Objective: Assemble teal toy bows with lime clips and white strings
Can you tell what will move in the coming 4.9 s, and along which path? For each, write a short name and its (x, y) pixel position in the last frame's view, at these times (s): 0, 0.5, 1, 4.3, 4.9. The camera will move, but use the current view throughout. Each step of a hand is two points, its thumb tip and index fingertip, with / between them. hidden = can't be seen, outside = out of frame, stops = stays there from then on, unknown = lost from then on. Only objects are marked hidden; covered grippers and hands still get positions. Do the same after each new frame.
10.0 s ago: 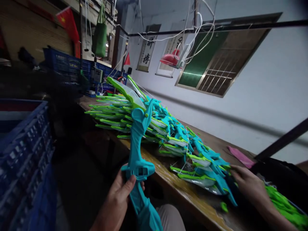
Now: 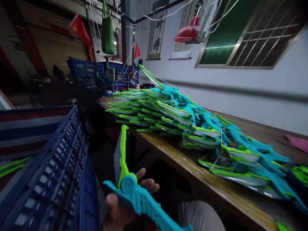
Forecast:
teal and lime toy bow: (166, 221) (153, 209) (141, 198) hidden (142, 202)
white string: hidden hidden (151, 174) hidden (149, 182)
left hand: (109, 203)/(144, 174) (119, 159)/(123, 161) (135, 173)/(146, 186) unknown

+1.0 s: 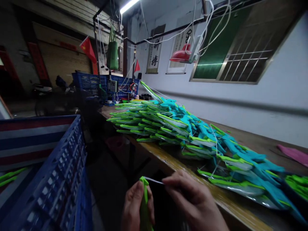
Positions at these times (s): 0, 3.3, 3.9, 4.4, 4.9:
white string: (155, 181) hidden (153, 189) (150, 192) (152, 193)
right hand: (170, 187)/(167, 193) (156, 167)/(151, 177) (149, 192)/(155, 194) (148, 193)/(158, 196) (157, 193)/(155, 200)

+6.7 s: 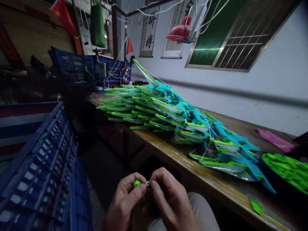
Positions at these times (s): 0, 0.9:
teal and lime toy bow: (139, 205) (146, 199)
white string: (148, 184) (158, 192)
left hand: (146, 184)/(146, 189) (157, 188)/(154, 201)
right hand: (153, 181)/(152, 191) (162, 206)/(162, 200)

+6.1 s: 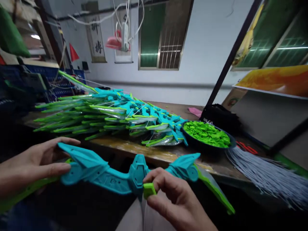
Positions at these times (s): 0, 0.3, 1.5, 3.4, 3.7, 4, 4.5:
teal and lime toy bow: hidden hidden (132, 206) hidden hidden (116, 157) (113, 167)
lime plastic clip: (149, 190) (146, 197) (137, 205) hidden hidden hidden hidden
lime plastic clip: hidden hidden hidden hidden hidden (176, 125) (112, 168)
right hand: (148, 193)/(155, 199) (145, 200)/(143, 190) (137, 197)/(140, 188) (199, 130)/(198, 128) unknown

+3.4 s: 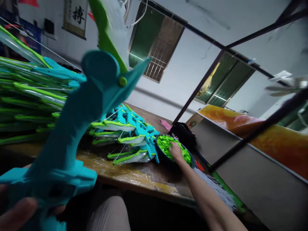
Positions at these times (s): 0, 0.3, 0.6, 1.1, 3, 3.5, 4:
teal and lime toy bow: hidden hidden (39, 209) outside hidden hidden outside
lime plastic clip: hidden hidden (155, 142) outside hidden hidden outside

